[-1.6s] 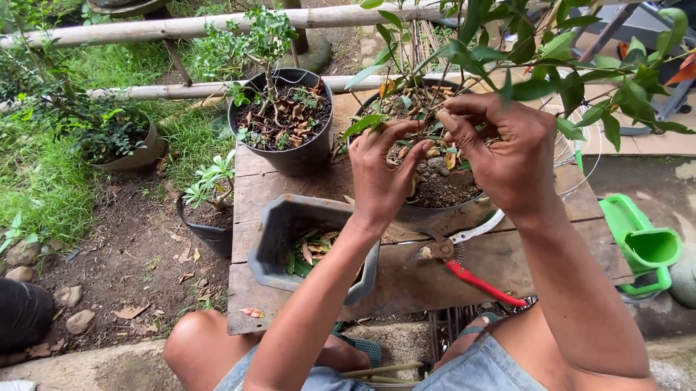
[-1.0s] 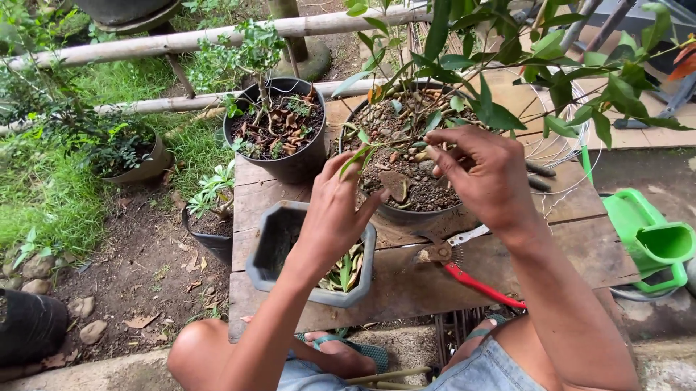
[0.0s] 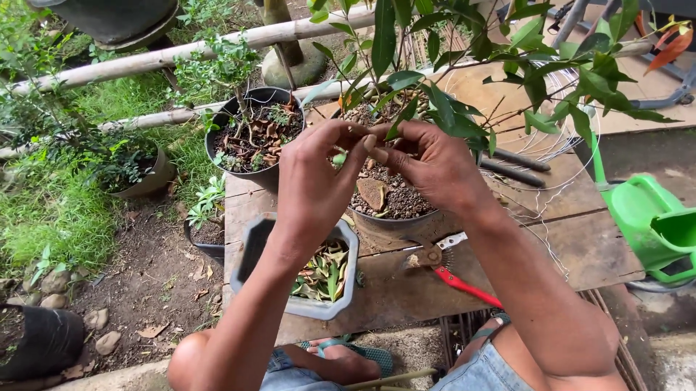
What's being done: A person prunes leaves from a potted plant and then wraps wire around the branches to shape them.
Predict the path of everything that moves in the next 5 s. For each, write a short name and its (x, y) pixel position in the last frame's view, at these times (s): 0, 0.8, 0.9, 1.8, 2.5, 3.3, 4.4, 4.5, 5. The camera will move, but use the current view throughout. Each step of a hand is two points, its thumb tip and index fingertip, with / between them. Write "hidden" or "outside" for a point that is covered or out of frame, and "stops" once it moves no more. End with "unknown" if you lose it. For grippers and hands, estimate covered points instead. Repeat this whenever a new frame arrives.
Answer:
left hand: (369, 138)/(365, 133) (365, 132)/(363, 131) (366, 131)/(365, 129) (368, 118)/(361, 124) (365, 116)/(365, 122) (369, 116)/(361, 102) (372, 132)/(353, 118) (369, 131)/(352, 112) (362, 128)/(362, 123)
right hand: (370, 153)/(367, 135) (372, 147)/(372, 139) (374, 146)/(375, 143) (384, 136)/(381, 128) (387, 136)/(390, 132) (385, 140)/(388, 134) (383, 142)/(383, 135) (382, 143)/(381, 135) (370, 146)/(372, 134)

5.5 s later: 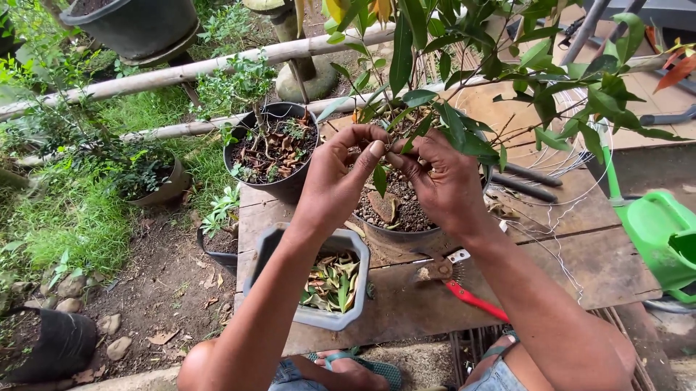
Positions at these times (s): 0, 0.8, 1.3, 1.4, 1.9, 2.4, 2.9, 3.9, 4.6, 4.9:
thin piece of bonsai wire: (387, 150) (404, 146) (401, 147) (400, 145) (408, 144) (389, 148) (402, 140) (402, 136) (399, 142) (403, 146)
left hand: (392, 148)/(398, 139) (398, 143)/(396, 139) (400, 146)/(398, 132) (400, 145)/(398, 133) (406, 149)/(405, 136) (382, 153)/(384, 144) (391, 146)/(385, 142) (399, 132)/(410, 143) (394, 141)/(383, 134) (395, 142)/(395, 142)
right hand: (394, 155)/(393, 152) (408, 152)/(401, 148) (401, 150)/(398, 143) (401, 149)/(397, 142) (409, 147)/(410, 141) (398, 153)/(393, 149) (416, 144)/(411, 144) (409, 150)/(413, 143) (402, 151)/(398, 153) (403, 152)/(402, 156)

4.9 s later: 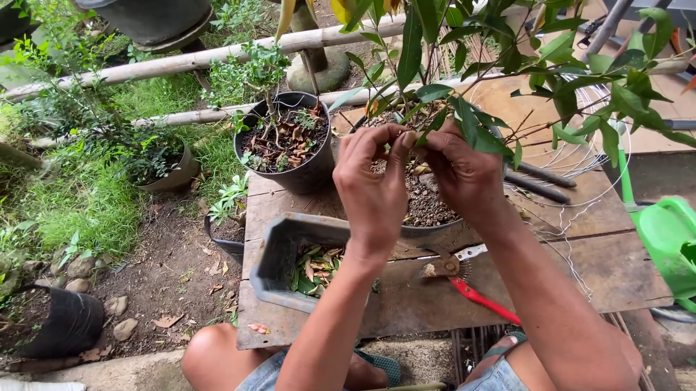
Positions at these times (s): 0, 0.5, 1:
left hand: (409, 132)/(408, 131) (418, 134)/(411, 129) (421, 149)/(414, 114)
right hand: (415, 143)/(414, 148) (424, 138)/(421, 135) (443, 126)/(434, 118)

